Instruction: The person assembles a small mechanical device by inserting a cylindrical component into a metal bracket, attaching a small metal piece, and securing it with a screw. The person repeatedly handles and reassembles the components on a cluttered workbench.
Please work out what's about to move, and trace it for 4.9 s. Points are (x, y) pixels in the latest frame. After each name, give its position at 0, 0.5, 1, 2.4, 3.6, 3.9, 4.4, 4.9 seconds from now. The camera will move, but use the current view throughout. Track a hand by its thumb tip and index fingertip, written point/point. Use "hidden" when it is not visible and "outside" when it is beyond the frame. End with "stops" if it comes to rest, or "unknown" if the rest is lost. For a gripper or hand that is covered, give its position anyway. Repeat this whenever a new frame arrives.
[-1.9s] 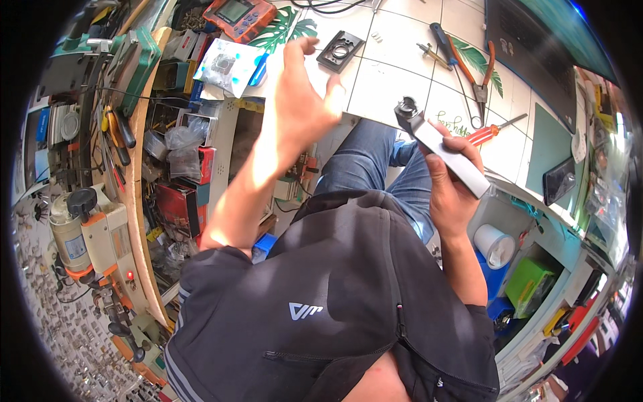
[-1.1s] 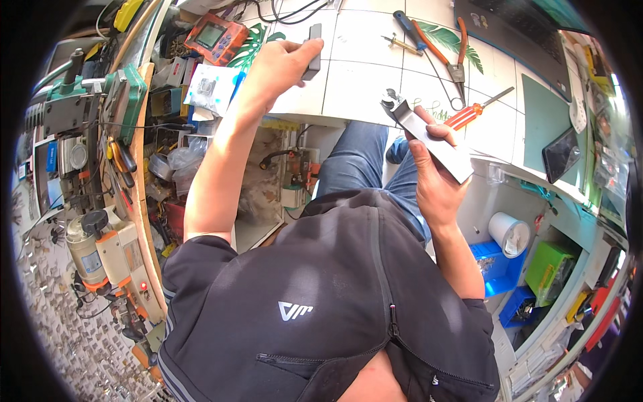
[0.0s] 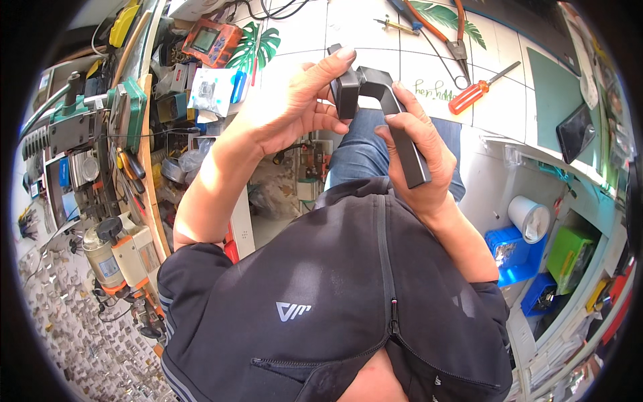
dark metal door lever handle: (399, 126) (400, 133) (398, 139) (386, 159) (385, 171) (380, 158) (371, 150) (378, 163)
rectangular metal handle base plate: (345, 84) (340, 86) (346, 95) (351, 113) (350, 140) (346, 141) (349, 153) (353, 164)
left hand: (348, 51)/(349, 84) (342, 51)/(357, 80) (351, 61)/(364, 86) (354, 88)/(369, 86) (342, 107)/(363, 109) (336, 102)/(359, 97) (337, 113)/(358, 104) (339, 126)/(367, 121)
right hand: (381, 131)/(395, 115) (387, 133)/(395, 121) (389, 142)/(393, 135) (423, 121)/(384, 96) (390, 127)/(376, 143) (383, 124)/(372, 137) (381, 138)/(369, 144) (381, 159)/(374, 157)

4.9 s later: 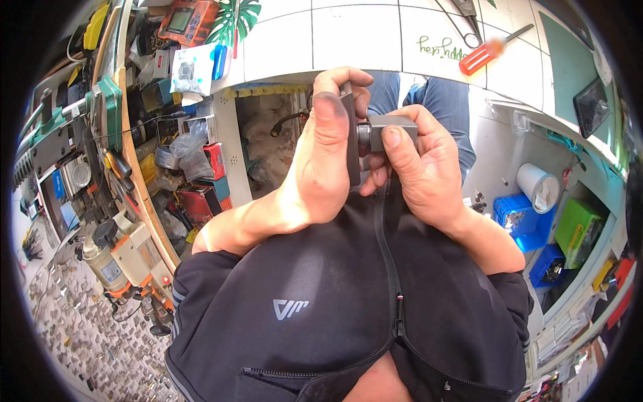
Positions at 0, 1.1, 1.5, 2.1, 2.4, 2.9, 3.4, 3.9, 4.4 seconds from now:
dark metal door lever handle: (382, 133) (387, 131) (402, 134) (400, 125) (393, 122) (381, 141) (388, 146) (387, 164) (314, 138)
rectangular metal handle base plate: (352, 136) (357, 107) (364, 113) (361, 99) (351, 94) (353, 112) (348, 106) (352, 99) (279, 85)
left hand: (329, 90)/(366, 83) (360, 108)/(367, 87) (374, 119)/(374, 91) (373, 106)/(374, 88) (357, 86)/(374, 86) (336, 62)/(365, 72) (321, 62)/(367, 67) (303, 75)/(378, 80) (240, 78)/(293, 66)
right hand: (386, 128)/(377, 125) (381, 137)/(376, 136) (384, 132)/(379, 138) (384, 113)/(373, 127) (375, 121)/(370, 124) (393, 100)/(368, 125) (388, 89)/(363, 130) (385, 83)/(360, 143) (360, 6)/outside

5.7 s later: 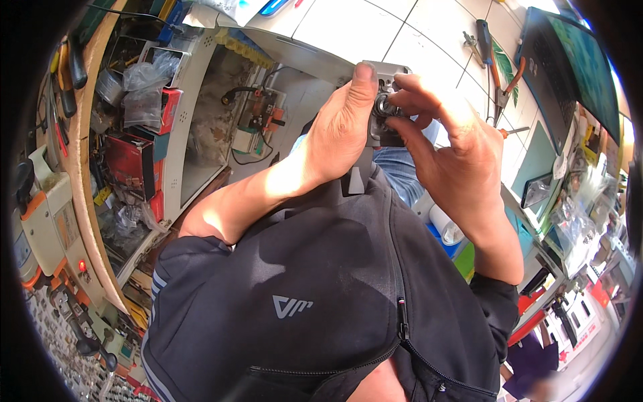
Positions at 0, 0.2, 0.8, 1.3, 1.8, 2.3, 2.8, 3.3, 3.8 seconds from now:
dark metal door lever handle: (356, 179) (356, 184) (360, 197) (365, 201) (371, 206) (374, 181) (377, 156) (375, 161) (381, 167)
rectangular metal handle base plate: (387, 105) (391, 110) (401, 125) (408, 146) (395, 139) (386, 117) (388, 89) (388, 93) (394, 104)
brass spindle with round metal disc: (472, 46) (472, 46) (472, 46) (472, 46) (472, 46) (472, 46) (470, 47) (489, 80) (489, 139)
small metal spring ring: (387, 106) (389, 111) (399, 127) (404, 150) (398, 136) (391, 118) (393, 89) (393, 94) (398, 105)
left hand: (358, 60)/(415, 92) (364, 66)/(418, 94) (369, 73)/(428, 111) (381, 95)/(439, 131) (396, 147)/(418, 134) (390, 113)/(402, 115) (387, 80)/(403, 89) (389, 86)/(401, 89) (401, 95)/(406, 103)
right hand: (402, 122)/(402, 78) (403, 129)/(404, 87) (411, 156)/(423, 124) (414, 177)/(431, 143) (411, 163)/(417, 140) (485, 96)/(497, 83) (474, 57)/(479, 46) (481, 90)/(485, 83) (478, 150)/(487, 139)

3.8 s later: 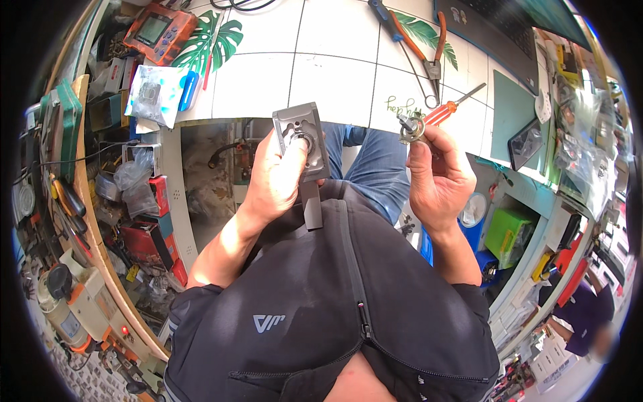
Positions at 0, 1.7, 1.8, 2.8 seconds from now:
dark metal door lever handle: (311, 204) (309, 211) (308, 212) (301, 219)
rectangular metal handle base plate: (302, 143) (302, 149) (299, 150) (318, 162)
brass spindle with round metal disc: (413, 130) (359, 75) (359, 75) (333, 177)
small metal spring ring: (303, 144) (304, 149) (302, 150) (316, 162)
left hand: (300, 135)/(319, 134) (297, 144)/(317, 136) (295, 145)/(316, 136) (282, 142)/(329, 141)
right hand: (408, 145)/(415, 128) (375, 100)/(384, 79) (369, 95)/(377, 75) (360, 184)/(352, 165)

